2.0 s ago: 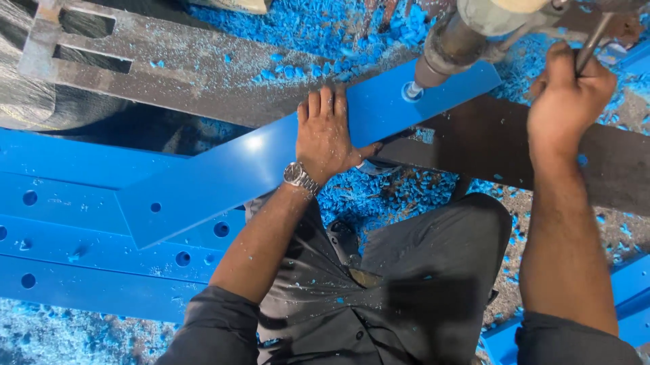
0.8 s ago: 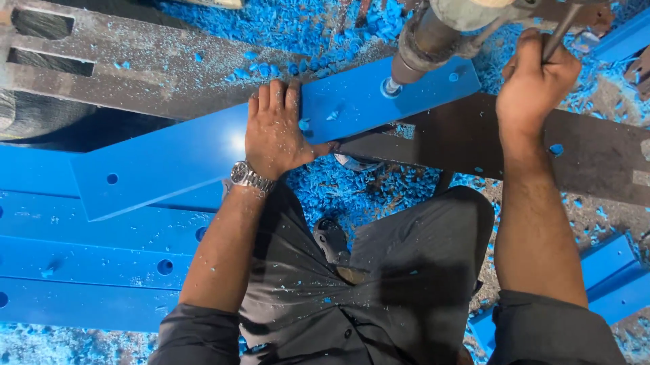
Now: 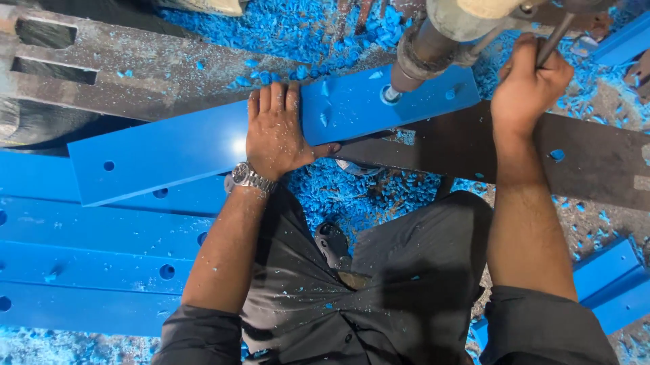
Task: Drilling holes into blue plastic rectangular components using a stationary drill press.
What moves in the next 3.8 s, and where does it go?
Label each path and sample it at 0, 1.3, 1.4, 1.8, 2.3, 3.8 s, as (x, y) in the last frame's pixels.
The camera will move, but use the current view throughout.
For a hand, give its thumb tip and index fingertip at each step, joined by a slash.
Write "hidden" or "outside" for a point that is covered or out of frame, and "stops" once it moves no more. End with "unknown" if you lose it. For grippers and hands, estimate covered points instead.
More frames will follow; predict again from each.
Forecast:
long blue plastic strip with two holes: (276, 134) (278, 117) (279, 119) (273, 113) (283, 111) (269, 110)
metal drill press feed lever: (554, 39) (552, 39) (552, 43) (545, 44) (554, 42) (542, 49)
right hand: (526, 34)/(509, 62) (528, 33)/(510, 59) (529, 33)/(511, 57) (523, 31)/(507, 56) (529, 23)/(516, 36) (535, 41)/(543, 25)

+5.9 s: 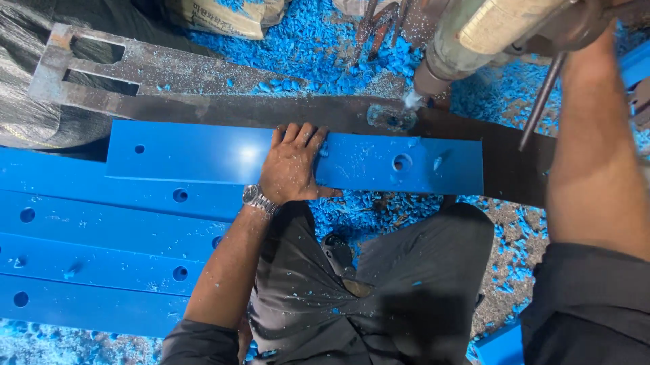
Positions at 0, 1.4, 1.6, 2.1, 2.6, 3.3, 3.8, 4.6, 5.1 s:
long blue plastic strip with two holes: (295, 159) (301, 226) (297, 224) (303, 226) (300, 225) (306, 227) (303, 215) (312, 228) (393, 173)
left hand: (339, 200)/(322, 127) (349, 266)/(344, 196) (349, 265)/(343, 195) (350, 266)/(346, 197) (350, 267)/(344, 196) (348, 268)/(343, 197) (370, 183)/(349, 168) (173, 280)/(156, 277) (294, 330)/(250, 293)
right hand: outside (429, 236)/(428, 228) (431, 235)/(427, 225) (390, 212)/(394, 201) (408, 227)/(422, 224) (378, 224)/(388, 213) (434, 216)/(436, 193) (275, 221)/(311, 213) (465, 187)/(443, 146)

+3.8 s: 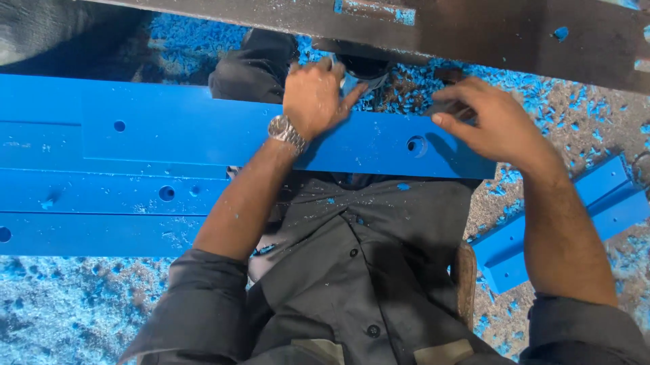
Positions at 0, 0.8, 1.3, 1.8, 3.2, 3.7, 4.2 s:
long blue plastic strip with two holes: (289, 137) (300, 150) (400, 15) (401, 171) (232, 128) (243, 125) (244, 121)
left hand: (363, 95)/(338, 81) (144, 202)/(123, 198) (284, 238)/(229, 194) (292, 204)/(307, 144) (321, 140)/(312, 75) (333, 133)/(327, 66) (329, 105)/(317, 35)
right hand: (435, 124)/(437, 99) (257, 140)/(298, 135) outside (501, 193)/(459, 147) unknown

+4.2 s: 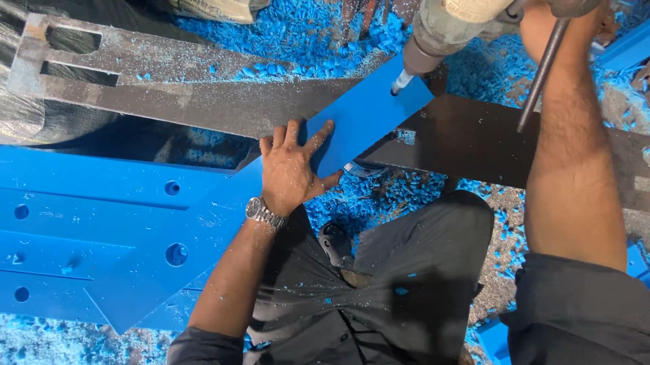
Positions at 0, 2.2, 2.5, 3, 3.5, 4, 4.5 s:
long blue plastic strip with two holes: (262, 193) (254, 194) (253, 198) (253, 195) (253, 195) (251, 199) (248, 198)
metal drill press feed lever: (541, 73) hidden (573, 67) (565, 61) (566, 52) (563, 53) (557, 54)
left hand: (339, 178)/(330, 122) (376, 151)/(369, 89) (376, 151)/(358, 85) (380, 149)/(348, 82) (380, 150)/(348, 84) (379, 150)/(345, 82) (377, 152)/(341, 84)

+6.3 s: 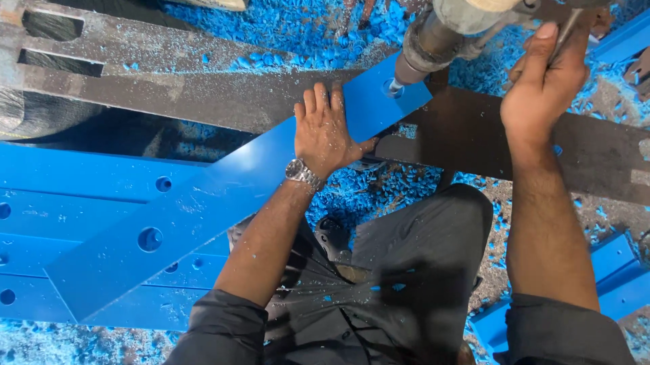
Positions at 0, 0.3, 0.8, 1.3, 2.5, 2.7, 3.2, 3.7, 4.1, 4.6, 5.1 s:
long blue plastic strip with two holes: (241, 185) (233, 181) (238, 179) (232, 179) (234, 164) (228, 162) (225, 158) (236, 157) (230, 154) (228, 152) (237, 151)
metal drill press feed lever: (564, 35) (558, 38) (562, 43) (560, 39) (554, 38) (552, 37) (550, 31) (554, 33) (552, 28) stops
left hand: (372, 144)/(333, 82) (368, 145)/(329, 81) (345, 161)/(306, 97) (337, 164)/(294, 101) (335, 159)/(292, 94) (333, 158)/(293, 93) stops
right hand: (547, 42)/(567, 12) (540, 38)/(566, 3) (543, 32)/(523, 67) (531, 36)/(517, 65) (530, 34)/(513, 53) (530, 36)/(515, 57) (529, 31)/(514, 51) (535, 15)/(519, 37) (536, 12)/(519, 34) (536, 17)/(519, 29) (530, 12)/(528, 14)

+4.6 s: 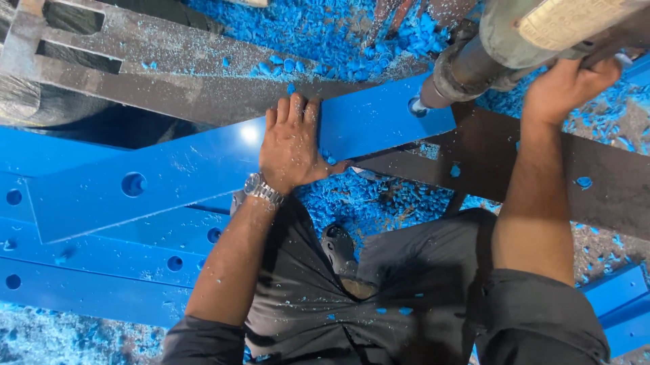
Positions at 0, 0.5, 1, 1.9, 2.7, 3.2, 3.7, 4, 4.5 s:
long blue plastic strip with two holes: (242, 155) (251, 155) (241, 153) (239, 154) (238, 160) (240, 150) (238, 160) (246, 195) (272, 281)
metal drill press feed lever: (599, 54) (599, 52) (595, 61) (592, 65) outside (596, 81) stops
left hand: (345, 169)/(312, 98) (346, 168)/(313, 96) (341, 170)/(312, 94) (340, 173)/(312, 97) (342, 170)/(315, 93) (341, 169)/(316, 92) (341, 187)/(319, 109) (344, 236)/(331, 156) (366, 322)/(372, 253)
right hand: (586, 34)/(563, 44) (579, 28)/(575, 29) (587, 41)/(585, 31) (583, 45)/(588, 34) outside unknown

